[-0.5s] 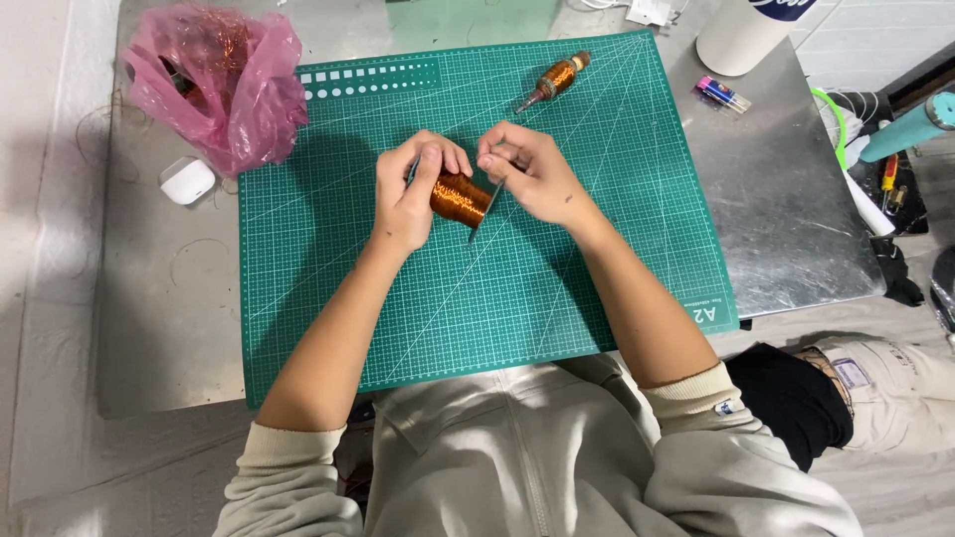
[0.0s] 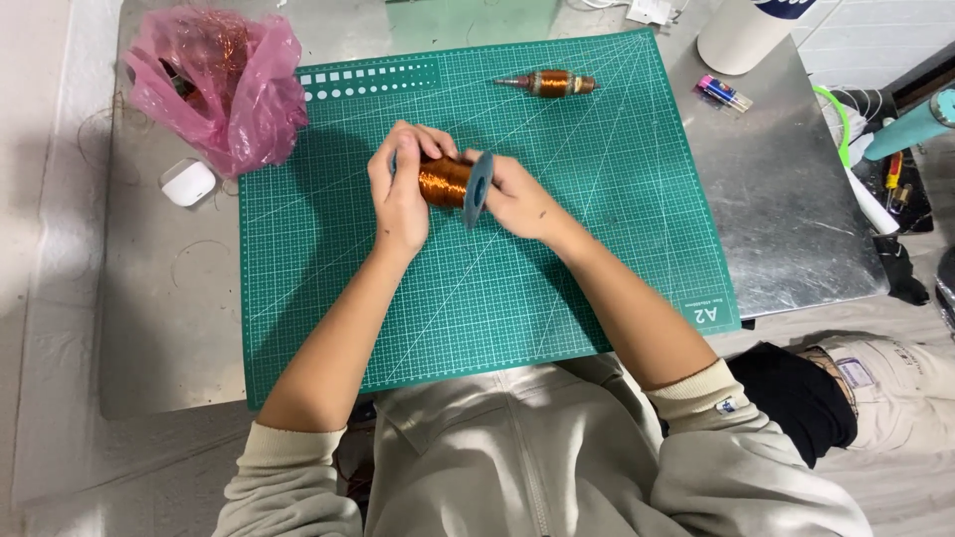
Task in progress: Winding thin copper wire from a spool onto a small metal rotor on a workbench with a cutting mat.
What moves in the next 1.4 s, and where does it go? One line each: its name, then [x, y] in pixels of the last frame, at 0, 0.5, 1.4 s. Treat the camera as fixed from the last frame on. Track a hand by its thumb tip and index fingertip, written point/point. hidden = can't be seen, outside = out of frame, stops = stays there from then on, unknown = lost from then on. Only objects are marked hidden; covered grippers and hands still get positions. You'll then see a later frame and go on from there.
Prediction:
spool of copper wire: [445, 182] [434, 151] [394, 142]
left hand: [397, 132]/[437, 161] [402, 118]/[413, 137] [354, 98]/[373, 127]
right hand: [459, 173]/[452, 191] [445, 200]/[444, 211] [460, 195]/[441, 198]

